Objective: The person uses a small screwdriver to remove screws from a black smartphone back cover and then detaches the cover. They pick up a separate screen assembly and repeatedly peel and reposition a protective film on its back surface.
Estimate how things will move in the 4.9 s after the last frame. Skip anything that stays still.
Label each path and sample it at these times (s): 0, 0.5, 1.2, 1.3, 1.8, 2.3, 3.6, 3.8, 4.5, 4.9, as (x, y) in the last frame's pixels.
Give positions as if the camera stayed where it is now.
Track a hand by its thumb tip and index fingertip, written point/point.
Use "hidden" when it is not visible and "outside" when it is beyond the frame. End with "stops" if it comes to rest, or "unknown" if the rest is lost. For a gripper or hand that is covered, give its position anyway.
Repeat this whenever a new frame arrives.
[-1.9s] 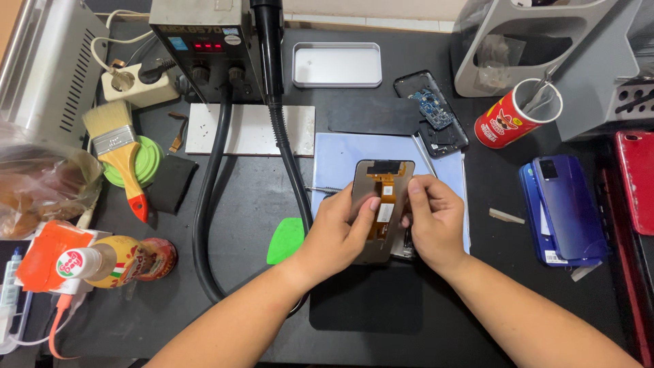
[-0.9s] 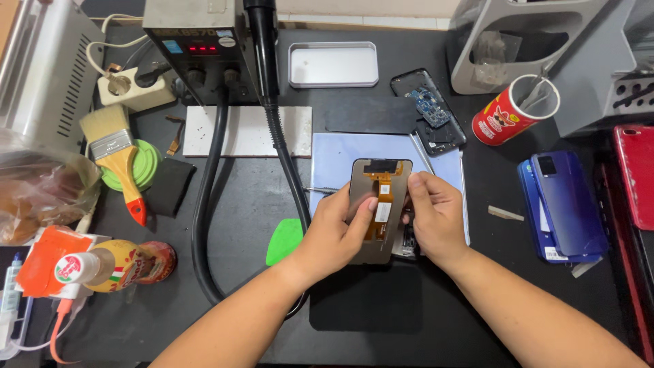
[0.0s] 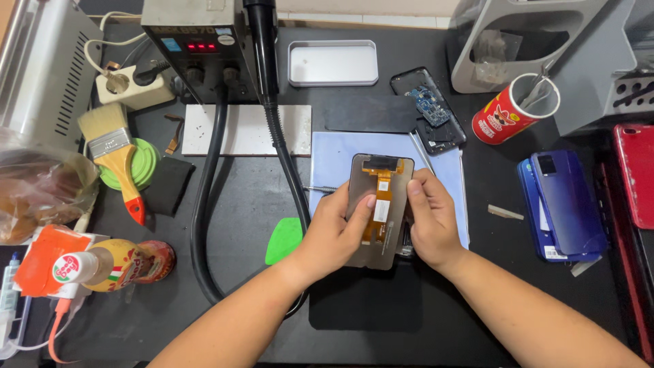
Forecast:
phone screen assembly with orange flex cable: (376, 212) (382, 216) (378, 210) (378, 210) (378, 208) (367, 199) (365, 204) (367, 203) (380, 212) (383, 215)
left hand: (375, 199)/(380, 184) (378, 206)/(383, 190) (375, 201)/(378, 186) (375, 201)/(378, 189) (375, 200)/(374, 193) (365, 188)/(366, 179) (360, 189)/(369, 180) (363, 189)/(369, 179) (377, 204)/(382, 188) (381, 209)/(386, 194)
right hand: (415, 182)/(403, 197) (424, 179)/(403, 194) (413, 172)/(415, 177) (414, 172)/(417, 176) (420, 174)/(422, 177) (387, 238)/(396, 237) (420, 170)/(418, 167) (419, 177)/(414, 171) (425, 170)/(402, 178) (432, 171)/(409, 171)

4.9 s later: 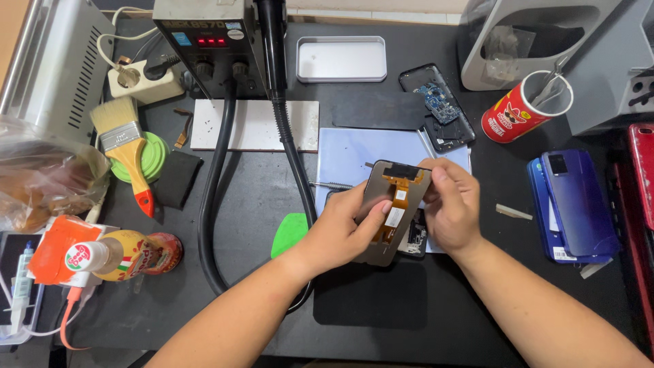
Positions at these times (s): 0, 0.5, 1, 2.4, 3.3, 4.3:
phone screen assembly with orange flex cable: (389, 212) (395, 225) (394, 227) (397, 235) (399, 241) (387, 199)
left hand: (388, 206)/(393, 191) (396, 220)/(396, 214) (397, 220)/(398, 212) (401, 228)/(401, 223) (404, 235)/(405, 227) (374, 194)/(362, 159)
right hand: (440, 168)/(416, 168) (417, 181)/(419, 175) (418, 180)/(421, 172) (416, 188)/(406, 177) (415, 192)/(411, 197) (448, 169)/(452, 163)

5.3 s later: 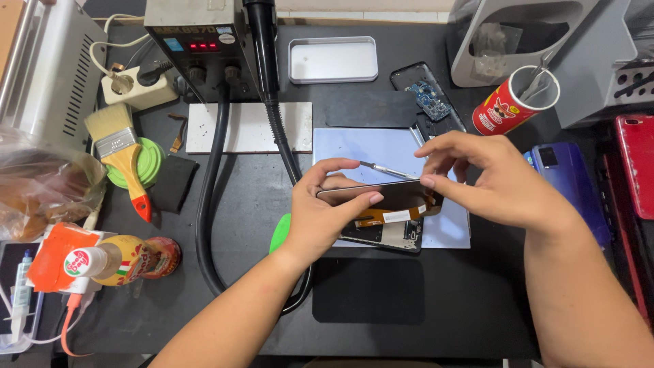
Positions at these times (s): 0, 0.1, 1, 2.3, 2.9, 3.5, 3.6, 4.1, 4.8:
phone screen assembly with orange flex cable: (380, 200) (380, 200) (376, 211) (397, 165) (378, 171) (402, 173) (405, 171) (413, 169) (406, 170)
left hand: (373, 198)/(357, 163) (374, 200)/(359, 168) (383, 216)/(368, 202) (352, 180)/(357, 174) (366, 194)/(364, 159) (371, 187)/(380, 170) (369, 185)/(380, 170) (371, 187)/(382, 177) (370, 183)/(381, 183)
right hand: (430, 181)/(424, 157) (433, 183)/(423, 157) (421, 208)/(418, 186) (427, 163)/(416, 164) (395, 188)/(387, 148) (409, 196)/(427, 157) (411, 195)/(430, 156) stops

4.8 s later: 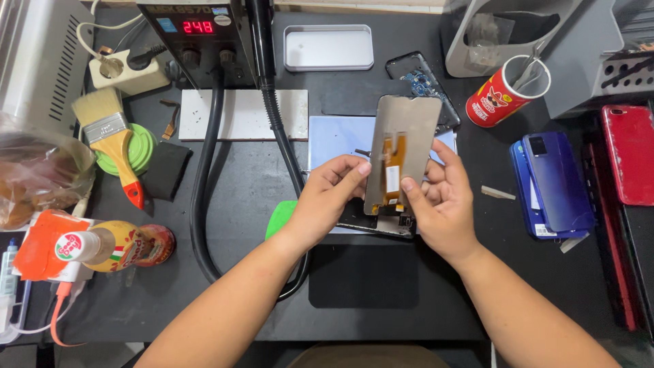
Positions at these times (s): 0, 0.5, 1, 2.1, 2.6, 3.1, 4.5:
phone screen assembly with orange flex cable: (402, 155) (405, 153) (415, 149) (404, 156) (408, 154) (400, 155) (403, 157)

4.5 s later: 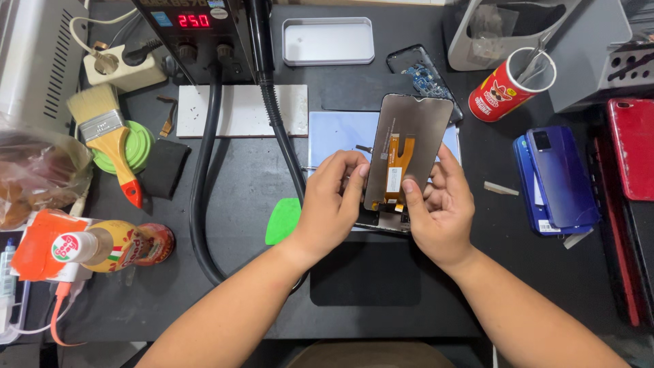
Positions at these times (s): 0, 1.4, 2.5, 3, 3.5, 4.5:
left hand: (365, 167)/(367, 168) (346, 159)/(351, 167) (371, 174)/(377, 172) (371, 176)/(378, 166) (367, 169)/(372, 164) (371, 174)/(377, 168)

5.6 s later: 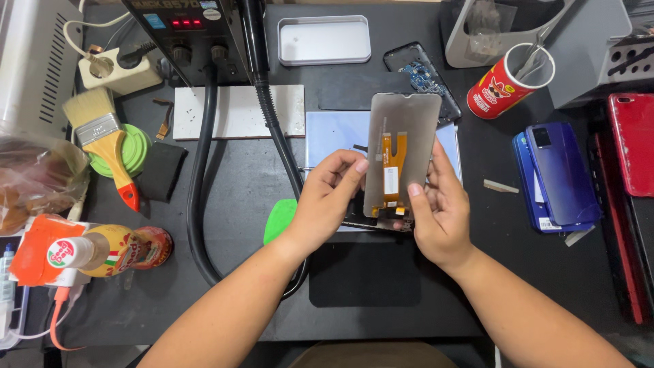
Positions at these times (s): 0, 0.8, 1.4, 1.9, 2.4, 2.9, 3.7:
left hand: (364, 166)/(370, 168) (370, 174)/(379, 164) (389, 205)/(380, 158) (387, 199)/(377, 154) (388, 203)/(379, 156) (386, 197)/(379, 160) (376, 180)/(379, 170)
right hand: (414, 186)/(432, 134) (419, 182)/(448, 129) (419, 187)/(426, 158) (424, 182)/(414, 196) (436, 183)/(432, 205) (425, 191)/(438, 164) (419, 183)/(486, 134)

